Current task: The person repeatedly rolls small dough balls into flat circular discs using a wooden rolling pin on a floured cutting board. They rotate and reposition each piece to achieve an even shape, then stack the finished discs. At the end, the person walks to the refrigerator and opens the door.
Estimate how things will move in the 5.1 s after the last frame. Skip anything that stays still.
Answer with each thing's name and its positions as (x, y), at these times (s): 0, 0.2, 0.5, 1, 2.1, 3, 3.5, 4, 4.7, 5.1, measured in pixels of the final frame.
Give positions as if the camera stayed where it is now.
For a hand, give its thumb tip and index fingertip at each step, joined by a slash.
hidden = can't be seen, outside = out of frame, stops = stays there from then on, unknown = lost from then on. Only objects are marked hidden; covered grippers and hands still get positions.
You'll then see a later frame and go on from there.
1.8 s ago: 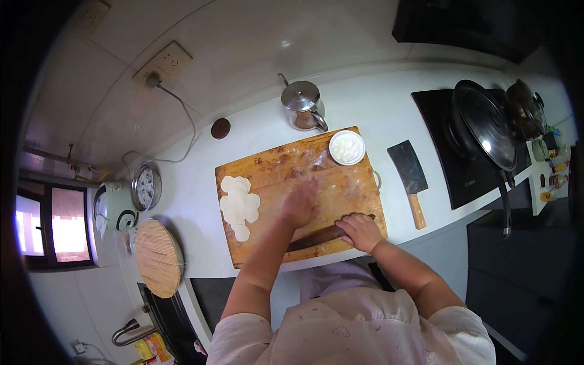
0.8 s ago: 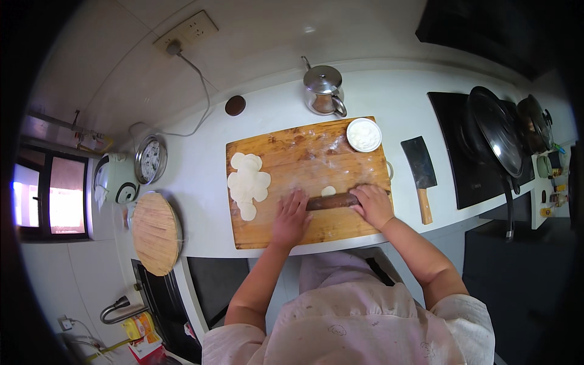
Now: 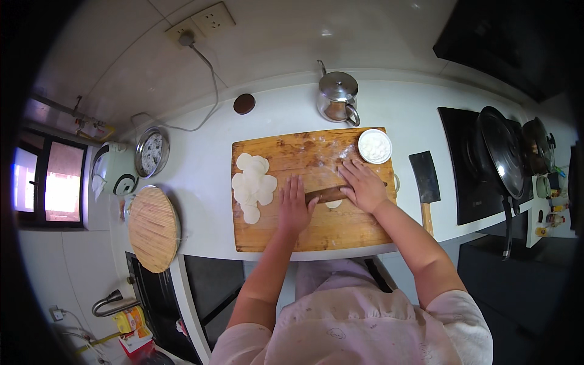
dark wooden rolling pin: (332, 193) (330, 199) (337, 214) (338, 218) (339, 221) (331, 194) (331, 196) (331, 219) (337, 230) (338, 231)
small white dough disc: (333, 201) (333, 201) (333, 201) (323, 177) hidden (331, 205) (331, 205) (333, 204) (329, 213) (339, 183)
left hand: (315, 201)/(299, 178) (316, 209)/(302, 185) (322, 210)/(317, 192) (325, 190)/(323, 182) (334, 213)/(345, 194) (313, 190)/(300, 168) (312, 193)/(300, 171) (330, 209)/(332, 189) (322, 205)/(320, 200) (333, 203)/(334, 197)
right hand: (344, 191)/(343, 169) (347, 199)/(346, 176) (355, 227)/(354, 205) (354, 224)/(354, 208) (353, 227)/(353, 210) (341, 185)/(346, 167) (340, 191)/(344, 166) (346, 231)/(348, 208) (356, 237)/(351, 222) (359, 238)/(355, 223)

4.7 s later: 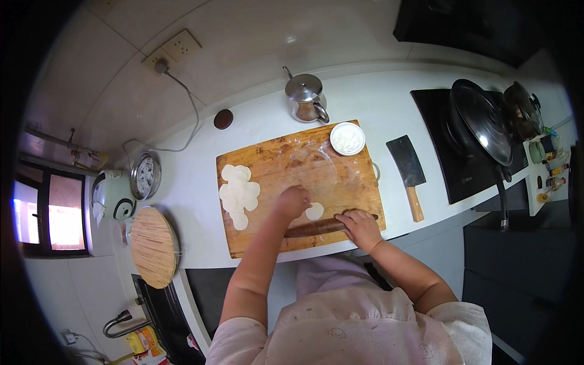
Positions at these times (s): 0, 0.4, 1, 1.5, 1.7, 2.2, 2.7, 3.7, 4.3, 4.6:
dark wooden rolling pin: (325, 226) (326, 228) (338, 229) (332, 214) (328, 200) (327, 204) (330, 216) (316, 203) (310, 206) (318, 216)
small white dough disc: (315, 211) (318, 180) (343, 197) (330, 207) (330, 207) (330, 207) (330, 204) (310, 215) stops
left hand: (309, 205)/(306, 199) (317, 200)/(317, 194) (338, 213)/(346, 191) (314, 233)/(306, 207) (314, 212)/(299, 188) (314, 220)/(301, 195) (325, 223)/(325, 201) (297, 198)/(282, 178) (293, 216)/(274, 200) (304, 226)/(293, 204)
right hand: (345, 231)/(338, 217) (349, 231)/(341, 217) (356, 233)/(348, 219) (351, 217)/(344, 200) (338, 195)/(337, 171) (339, 202)/(339, 177) (347, 228)/(346, 207) (327, 199)/(325, 177) (313, 198)/(307, 175) (332, 217)/(330, 193)

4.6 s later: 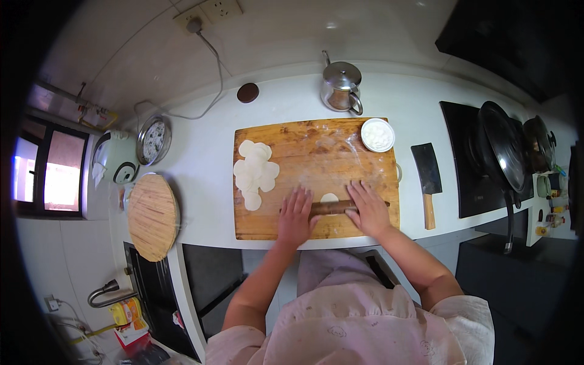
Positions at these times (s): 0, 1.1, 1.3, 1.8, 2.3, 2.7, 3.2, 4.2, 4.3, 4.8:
dark wooden rolling pin: (334, 207) (332, 221) (331, 213) (328, 217) (331, 209) (329, 224) (401, 199) (416, 191) stops
small white dough disc: (329, 201) (329, 201) (329, 201) (329, 201) (329, 201) (328, 207) (325, 200) (275, 207) (279, 214) (282, 226)
left hand: (318, 215)/(310, 191) (306, 207)/(302, 197) (308, 211)/(304, 188) (309, 214)/(307, 190) (314, 199)/(309, 181) (321, 200)/(319, 191) (319, 193)/(315, 191) (263, 202)/(265, 192) (269, 207)/(270, 198) (280, 214)/(280, 205)
right hand: (348, 211)/(351, 186) (350, 233)/(346, 215) (344, 221)/(344, 201) (337, 230)/(344, 203) (344, 217)/(352, 192) (350, 232)/(347, 219) (414, 227)/(421, 216) (376, 183)/(376, 172) (341, 196)/(338, 187) (295, 219)/(297, 215)

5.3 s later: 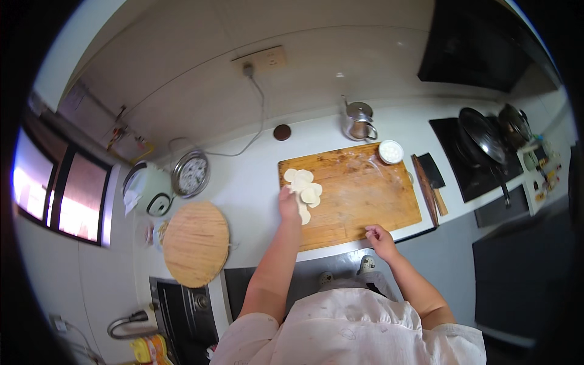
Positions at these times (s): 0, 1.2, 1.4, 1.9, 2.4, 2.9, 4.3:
left hand: (296, 192)/(293, 184) (506, 232)/(503, 241) (519, 248)/(516, 256) (538, 257)/(538, 261) (544, 258)/(544, 262) (546, 256)/(547, 259) (536, 278)/(535, 282)
right hand: (366, 235)/(365, 229) (518, 312)/(518, 308) (525, 316)/(526, 313) (545, 296)/(541, 300) (551, 288)/(550, 288) (551, 285)/(551, 285) unknown

